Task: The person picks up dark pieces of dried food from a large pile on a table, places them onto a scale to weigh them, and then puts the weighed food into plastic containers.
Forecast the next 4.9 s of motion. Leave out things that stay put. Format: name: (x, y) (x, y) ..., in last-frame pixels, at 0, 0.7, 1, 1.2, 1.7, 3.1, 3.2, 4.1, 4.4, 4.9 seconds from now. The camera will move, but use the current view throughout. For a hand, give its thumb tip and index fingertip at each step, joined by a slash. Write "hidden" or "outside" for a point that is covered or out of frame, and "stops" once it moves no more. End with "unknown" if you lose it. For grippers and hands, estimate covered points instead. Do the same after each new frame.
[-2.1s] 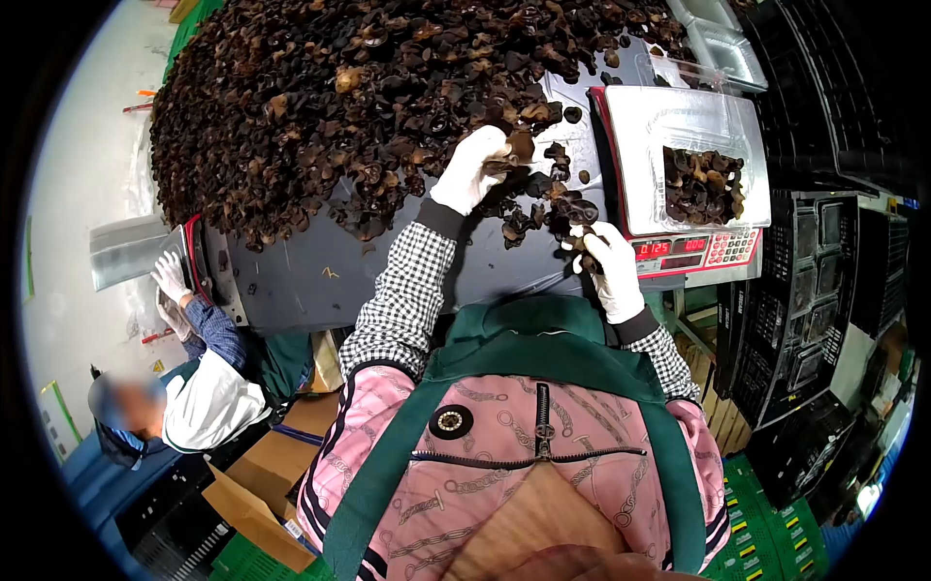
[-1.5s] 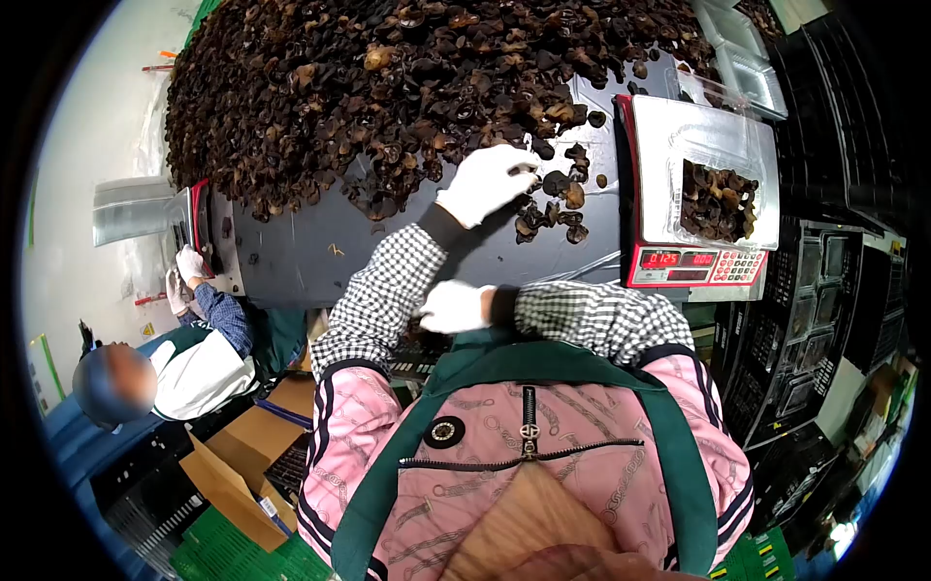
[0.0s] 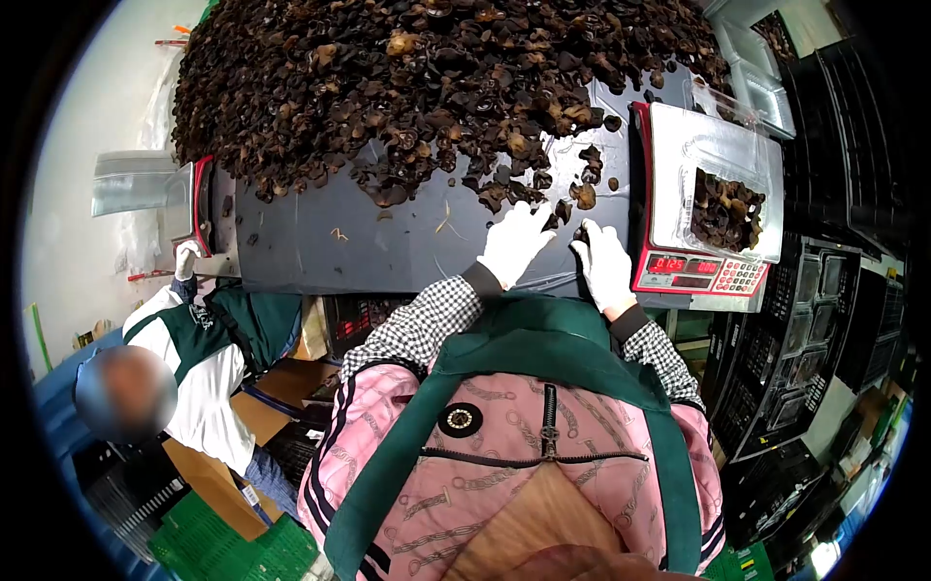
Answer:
handful of dark dried mushrooms: (580, 234) (568, 211) (586, 224) (597, 243) (764, 240) (757, 224) (768, 230) (788, 238) stops
small clump of dark dried mushrooms: hidden hidden hidden hidden hidden hidden hidden (822, 256) (807, 283) (783, 305)
left hand: (551, 233)/(545, 208) (519, 209)/(518, 190) (535, 194)/(532, 184) (545, 185)/(545, 175) (698, 199)/(692, 184) (699, 230)/(731, 198) (704, 233)/(737, 196) (699, 223)/(703, 212) (697, 186)/(693, 177) (730, 171)/(723, 152)
right hand: (580, 242)/(587, 227) (563, 214)/(575, 203) (574, 218)/(580, 215) (581, 242)/(586, 231) (738, 245)/(755, 218) (756, 218)/(755, 182) (764, 222)/(765, 185) (829, 270)/(824, 238) (823, 280)/(817, 254) (797, 289)/(793, 259)

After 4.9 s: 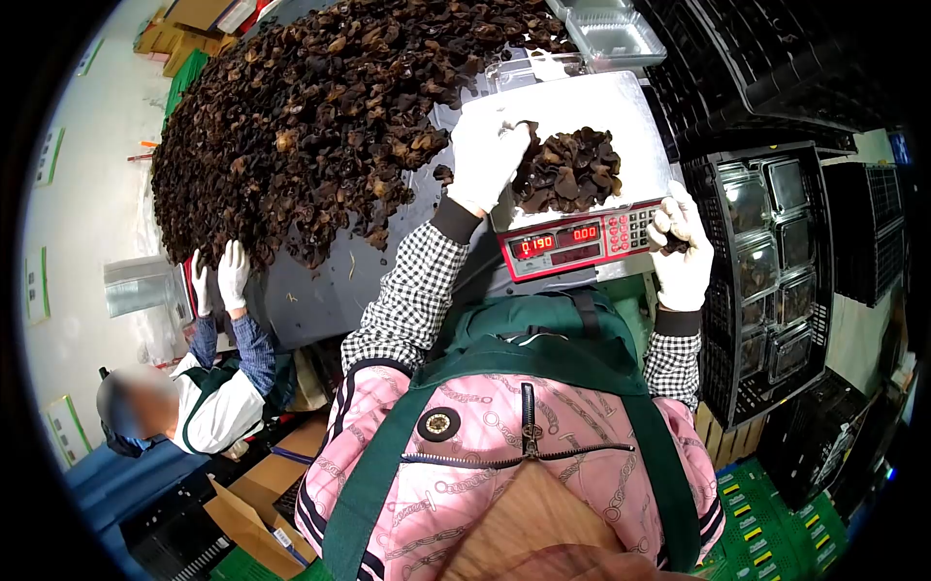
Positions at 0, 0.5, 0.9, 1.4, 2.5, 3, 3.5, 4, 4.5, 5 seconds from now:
clear plastic clamshell container: (561, 144) (561, 144) (560, 144) (562, 150) (622, 174) (784, 302) (757, 323) (753, 323) (753, 323) hidden
clear plastic clamshell container: hidden hidden hidden hidden (655, 41) (655, 41) (615, 29) (624, 28) (588, 99) (557, 145)
handful of dark dried mushrooms: (570, 170) (570, 170) (570, 170) (570, 170) (648, 179) (793, 305) (760, 325) (752, 325) hidden hidden
small clump of dark dried mushrooms: (673, 241) (618, 253) (656, 258) (655, 250) hidden hidden hidden hidden hidden hidden
left hand: (529, 131)/(516, 117) (602, 233)/(608, 205) (500, 76)/(471, 64) (491, 56)/(506, 60) (576, 212)/(561, 163) (738, 205)/(744, 181) (611, 51)/(613, 46) (626, 41)/(620, 42) (600, 161)/(610, 145) (551, 241)/(552, 228)
right hand: (681, 215)/(671, 183) (637, 205)/(597, 199) (666, 228)/(658, 224) (671, 214)/(648, 208) (681, 221)/(678, 220) (794, 333)/(787, 334) (770, 341)/(768, 335) (786, 348)/(779, 347) (800, 290)/(793, 275) (573, 146)/(574, 117)

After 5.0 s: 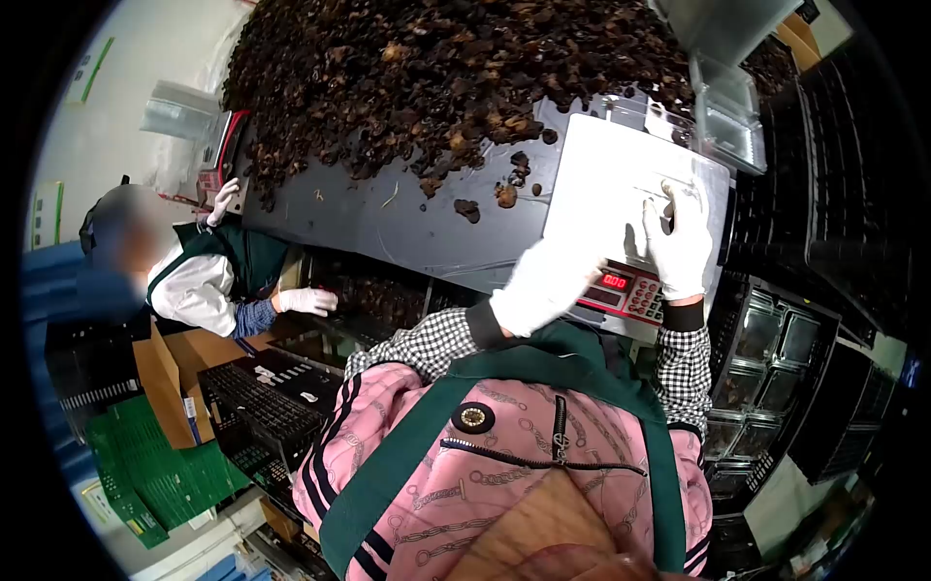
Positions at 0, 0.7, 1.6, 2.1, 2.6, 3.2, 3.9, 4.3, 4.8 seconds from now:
handful of dark dried mushrooms: hidden hidden (502, 239) (504, 237) (485, 243) (488, 233) (493, 223) (485, 224) (485, 235)
left hand: (595, 274)/(601, 264) (485, 247)/(489, 241) (507, 159)/(518, 152) (519, 180)/(524, 171) (383, 262)/(386, 256) (451, 153)/(465, 142) (496, 138)/(512, 122) (471, 186)/(479, 163) (471, 185)/(478, 166)
right hand: (653, 205)/(668, 183) (509, 241)/(486, 249) (512, 206)/(497, 204) (510, 207)/(502, 219) (484, 224)/(472, 215) (487, 209)/(481, 193) (493, 199)/(485, 195) (484, 198)/(490, 180) (490, 215)/(485, 216)

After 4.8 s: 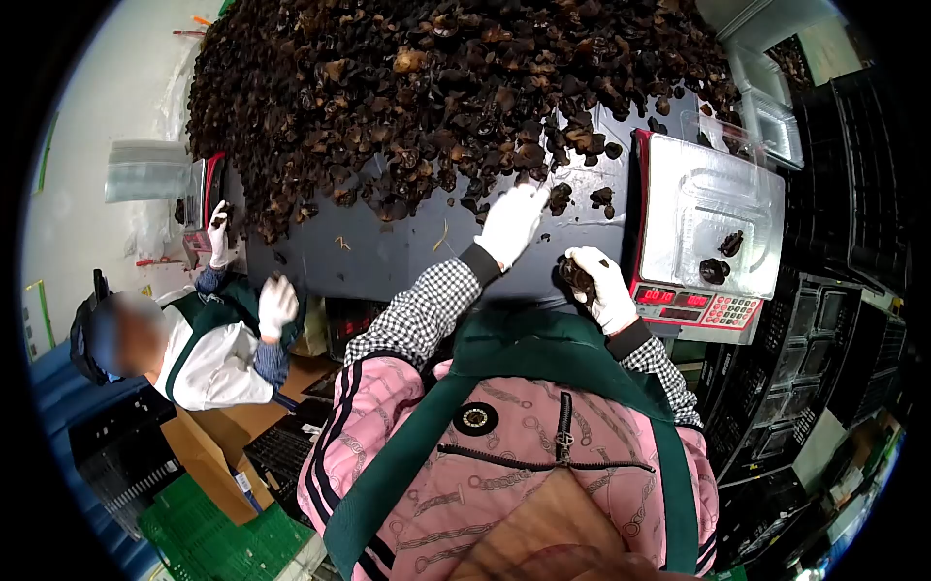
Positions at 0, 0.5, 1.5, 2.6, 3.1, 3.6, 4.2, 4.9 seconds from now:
handful of dark dried mushrooms: (576, 277) (582, 251) (562, 220) (774, 266) (724, 254) (745, 249) (724, 248) (724, 248)
left hand: (538, 215)/(544, 193) (523, 158)/(512, 149) (515, 172)/(508, 159) (732, 267)/(739, 244) (731, 219)/(726, 228) (747, 278)/(744, 256) (557, 143)/(555, 128) (569, 161)/(584, 137)
right hand: (578, 255)/(570, 255) (574, 237)/(575, 233) (557, 214)/(567, 207) (773, 256)/(780, 242) (755, 247)/(767, 222) (771, 245)/(767, 226) (661, 243)/(651, 216) (582, 220)/(570, 207)

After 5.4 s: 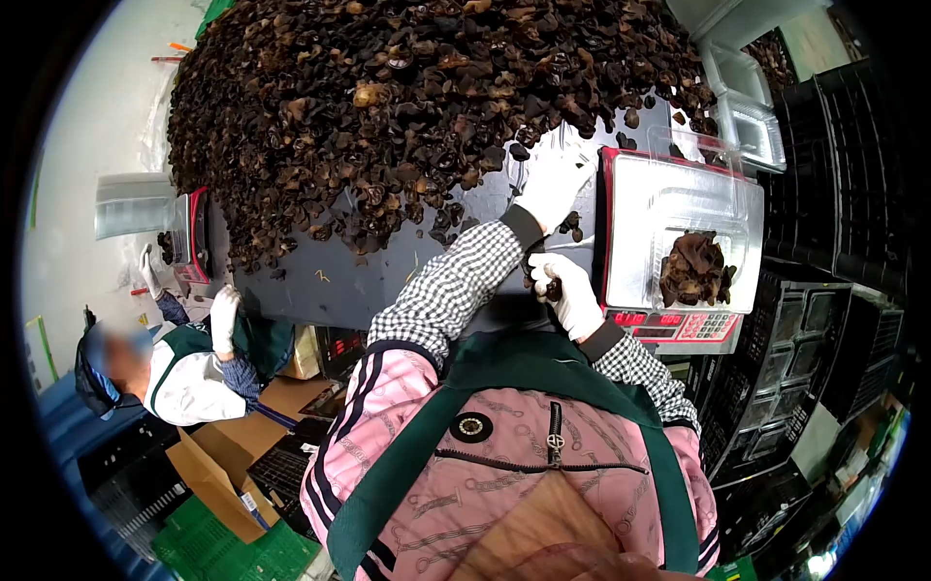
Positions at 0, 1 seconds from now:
left hand: (576, 182)/(590, 163) (523, 164)/(532, 153)

